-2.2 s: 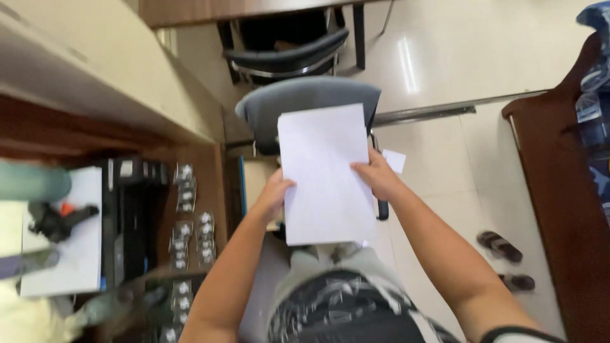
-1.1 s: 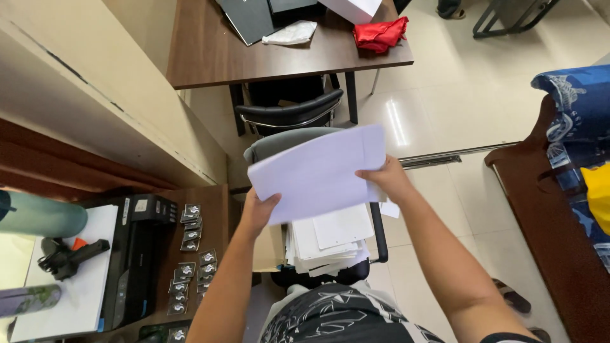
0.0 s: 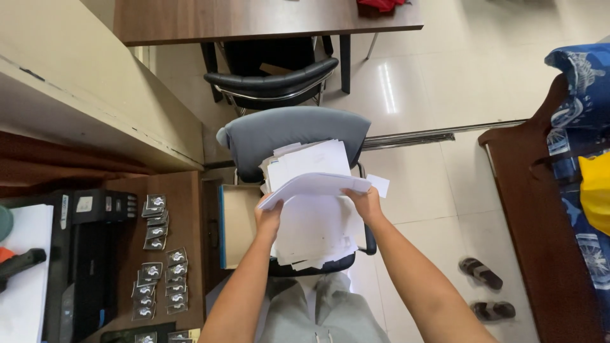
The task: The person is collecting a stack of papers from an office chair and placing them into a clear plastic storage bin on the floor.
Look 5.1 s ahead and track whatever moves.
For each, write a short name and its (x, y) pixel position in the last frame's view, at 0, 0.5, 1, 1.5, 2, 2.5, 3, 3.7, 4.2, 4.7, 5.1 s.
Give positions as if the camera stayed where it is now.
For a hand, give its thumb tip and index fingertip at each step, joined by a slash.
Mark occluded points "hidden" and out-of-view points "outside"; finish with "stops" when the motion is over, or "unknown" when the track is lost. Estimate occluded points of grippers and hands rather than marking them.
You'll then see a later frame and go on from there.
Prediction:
stack of white papers: (315, 186) (306, 205) (258, 211) (253, 222) outside outside outside outside outside outside outside
left hand: (282, 200)/(280, 194) (257, 214)/(257, 198) (230, 255)/(219, 239) (198, 306)/(193, 280) outside outside outside outside outside outside outside
right hand: (343, 190)/(344, 185) (351, 200)/(346, 181) (298, 224)/(301, 190) (279, 216)/(276, 188) outside outside outside outside outside outside outside

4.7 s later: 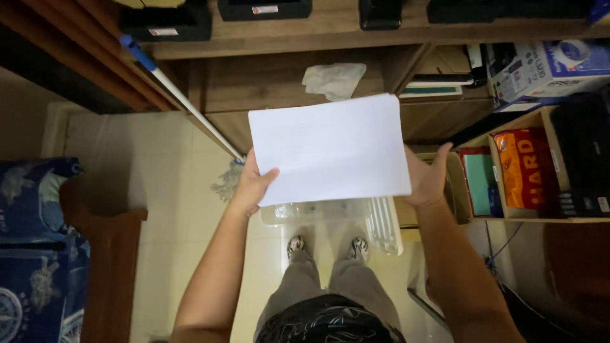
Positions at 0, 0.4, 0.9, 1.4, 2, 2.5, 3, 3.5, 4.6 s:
stack of white papers: (330, 150) (345, 148) (332, 158) (324, 178) stops
left hand: (277, 169)/(267, 143) (306, 161)/(299, 141) (304, 167)/(298, 156) (303, 183)/(300, 176) (305, 184)/(302, 178) (305, 182)/(298, 175) (313, 195)/(316, 175) (316, 188)/(309, 171) (309, 196)/(315, 172)
right hand: (452, 142)/(388, 136) (376, 152)/(383, 136) (351, 159)/(360, 150) (339, 178)/(346, 172) (338, 179)/(345, 172) (337, 178)/(346, 171) (330, 193)/(323, 173) (339, 194)/(325, 175) (338, 195)/(326, 174)

